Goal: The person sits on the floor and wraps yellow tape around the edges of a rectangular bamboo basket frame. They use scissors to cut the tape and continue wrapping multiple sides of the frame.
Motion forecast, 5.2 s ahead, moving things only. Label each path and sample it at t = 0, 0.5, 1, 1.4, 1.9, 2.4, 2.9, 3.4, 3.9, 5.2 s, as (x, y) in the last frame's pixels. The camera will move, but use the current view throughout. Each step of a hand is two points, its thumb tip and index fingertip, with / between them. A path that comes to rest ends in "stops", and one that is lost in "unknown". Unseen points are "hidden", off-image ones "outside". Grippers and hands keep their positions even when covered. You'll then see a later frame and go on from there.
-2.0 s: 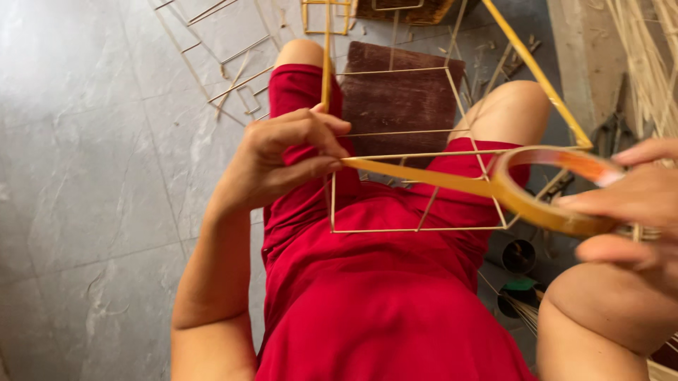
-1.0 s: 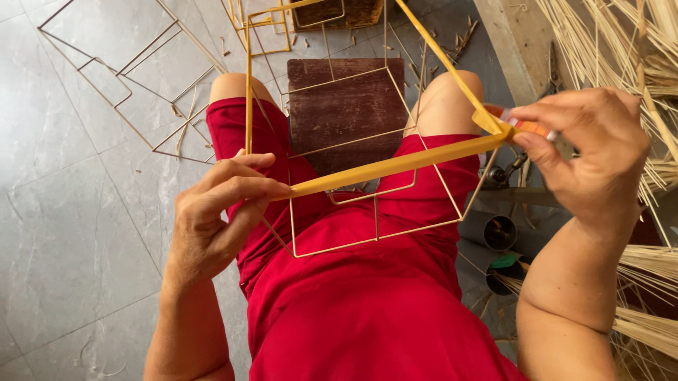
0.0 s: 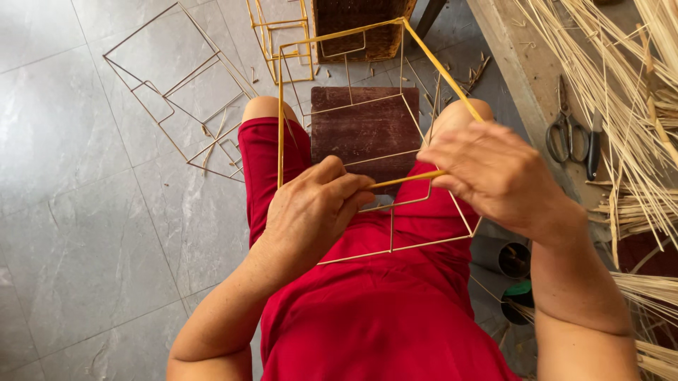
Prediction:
rectangular wire basket frame: (371, 132) (368, 135) (364, 131) (396, 102) (370, 104) (372, 121) (378, 125) (392, 131) (388, 136) (375, 122)
yellow tape roll with red and white core: (503, 163) (502, 161) (494, 151) (426, 104) (375, 141) (361, 136) (510, 152) (530, 164) (505, 186) (451, 177)
left hand: (374, 197)/(370, 182) (488, 174)/(481, 157) (492, 149)/(478, 149) (377, 105)/(392, 138) (327, 136)/(321, 132) (345, 150)/(326, 146) (333, 160)/(330, 155) (322, 166)/(318, 162) (338, 175)/(329, 160) (389, 171)/(384, 158)
right hand: (432, 186)/(427, 151) (495, 180)/(495, 165) (475, 168)/(479, 165) (429, 129)/(429, 112) (387, 149)/(390, 126) (373, 135)/(376, 88) (520, 162)/(519, 127) (524, 180)/(538, 155) (462, 184)/(464, 160) (445, 184)/(472, 151)

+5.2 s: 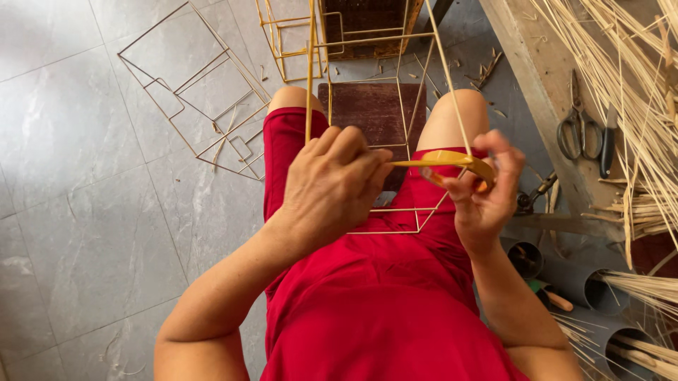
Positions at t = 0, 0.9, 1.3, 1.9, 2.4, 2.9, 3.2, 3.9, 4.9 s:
rectangular wire basket frame: (381, 116) (396, 115) (380, 124) (370, 137) (375, 138) (386, 143) (388, 143) (381, 141) (382, 129)
yellow tape roll with red and white core: (458, 171) (384, 133) (341, 164) (320, 145) (542, 167) (539, 177) (556, 192) (479, 182) (513, 177)
left hand: (394, 165)/(389, 151) (344, 129)/(350, 156) (304, 164)/(312, 178) (313, 162)/(300, 157) (302, 179)/(297, 169) (294, 183)/(287, 177) (295, 182)/(287, 179) (314, 184)/(310, 170) (345, 178)/(350, 164)
right hand: (452, 179)/(479, 146) (393, 150)/(394, 135) (355, 176)/(351, 160) (321, 154)/(328, 128) (537, 197)/(538, 170) (517, 210)/(539, 188) (524, 211)/(557, 205) (489, 183)/(489, 167) (423, 170)/(404, 147)

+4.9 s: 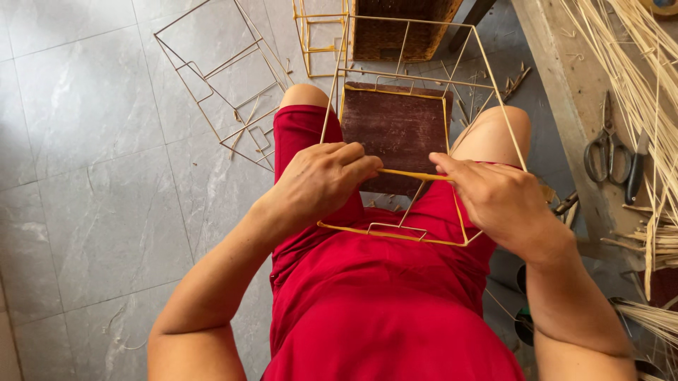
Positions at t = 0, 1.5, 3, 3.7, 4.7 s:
yellow tape roll with red and white core: (545, 194) (532, 180) (521, 168) (517, 173) (513, 167)
left hand: (370, 178)/(377, 165) (518, 187)/(519, 170) (512, 193)/(518, 169) (508, 187)/(516, 176) (510, 195)/(493, 184)
right hand: (450, 178)/(433, 153) (528, 177)/(524, 170) (506, 142)/(493, 136) (500, 146)/(483, 141) (504, 130)/(491, 118)

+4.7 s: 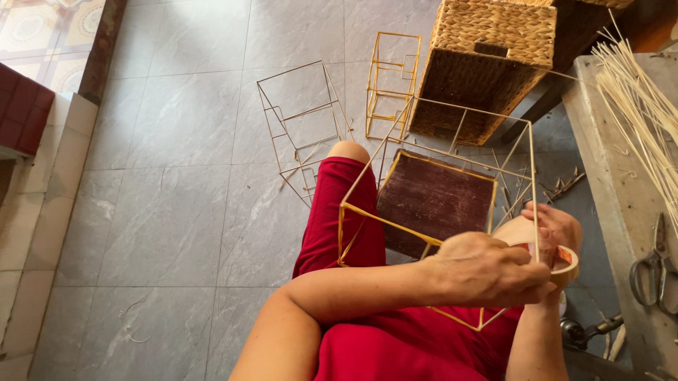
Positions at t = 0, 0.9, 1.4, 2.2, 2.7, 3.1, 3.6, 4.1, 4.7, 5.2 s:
rectangular wire basket frame: (445, 210) (493, 222) (469, 217) (467, 225) (465, 231) (464, 232) (469, 227) (474, 222) stops
yellow tape roll with red and white core: (551, 265) (427, 188) (377, 198) outside outside outside (669, 292) (648, 278) stops
left hand: (544, 292)/(528, 276) (394, 173)/(399, 168) (358, 193)/(360, 188) (340, 215)/(334, 211) (325, 217)/(319, 214) (320, 213)/(317, 210) (327, 211)/(334, 210) (404, 215)/(395, 211) (446, 220)/(425, 214) (457, 230)/(457, 223)
right hand: (546, 227)/(534, 214) (443, 191)/(461, 185) (397, 223)/(416, 205) outside outside outside (660, 303)/outside (501, 247)/(507, 238) (541, 252)/(533, 233) (529, 248)/(515, 225)

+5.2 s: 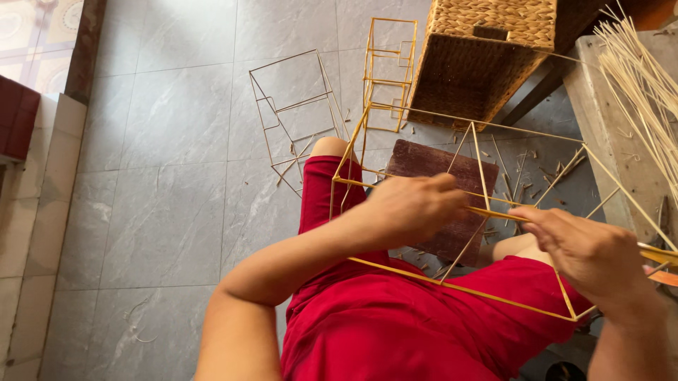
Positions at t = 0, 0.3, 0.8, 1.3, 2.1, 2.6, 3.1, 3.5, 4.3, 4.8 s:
rectangular wire basket frame: (482, 210) (481, 206) (479, 207) (470, 199) (449, 202) (480, 275) (503, 234) (459, 213) (458, 211) (455, 216)
yellow tape roll with red and white core: (659, 265) (659, 265) (659, 265) (647, 242) (661, 269) outside (513, 270) (418, 244) (474, 272) (632, 299)
left hand: (461, 217)/(460, 209) (487, 220)/(477, 209) (439, 209)/(422, 201) (526, 236)/(564, 213) (628, 273)/(645, 262) (648, 370)/(633, 323) (454, 237)/(460, 229) (374, 223)/(379, 218) (375, 224)/(375, 217) (370, 227)/(367, 224)
right hand: (535, 231)/(520, 209) (506, 223)/(507, 204) (546, 229)/(549, 216) (625, 250)/(637, 237) (623, 249)/(622, 241) (676, 313)/(657, 291) (520, 256)/(538, 252) (421, 245)/(438, 224) (468, 306)/(478, 285) (607, 325)/(634, 325)

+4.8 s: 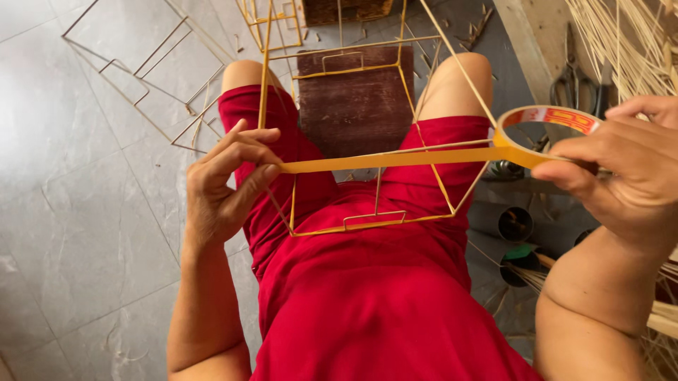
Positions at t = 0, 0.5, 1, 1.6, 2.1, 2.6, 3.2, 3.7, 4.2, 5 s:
rectangular wire basket frame: (366, 116) (369, 119) (367, 120) (370, 123) (363, 115) (362, 115) (368, 110) (352, 109) (351, 127) (390, 88)
yellow tape roll with red and white core: (551, 138) (546, 133) (557, 134) (497, 136) (497, 131) (493, 135) (488, 140) (491, 142) (451, 137) (345, 73)
left hand: (279, 165)/(273, 164) (277, 165)/(271, 168) (277, 166)/(271, 171) (278, 167)/(278, 160) (370, 160)/(354, 159) (343, 168)/(337, 152) (436, 165)/(450, 135) (483, 159)/(462, 148) (426, 180)/(403, 178) (278, 60)/(286, 60)
right hand: (533, 171)/(556, 161) (505, 170)/(546, 159) (514, 155)/(552, 161) (505, 141)/(515, 127) (394, 158)/(389, 145) (454, 150)/(455, 134) (501, 165)/(494, 106) (487, 129)/(484, 126) (436, 118)/(430, 108) (355, 82)/(368, 66)

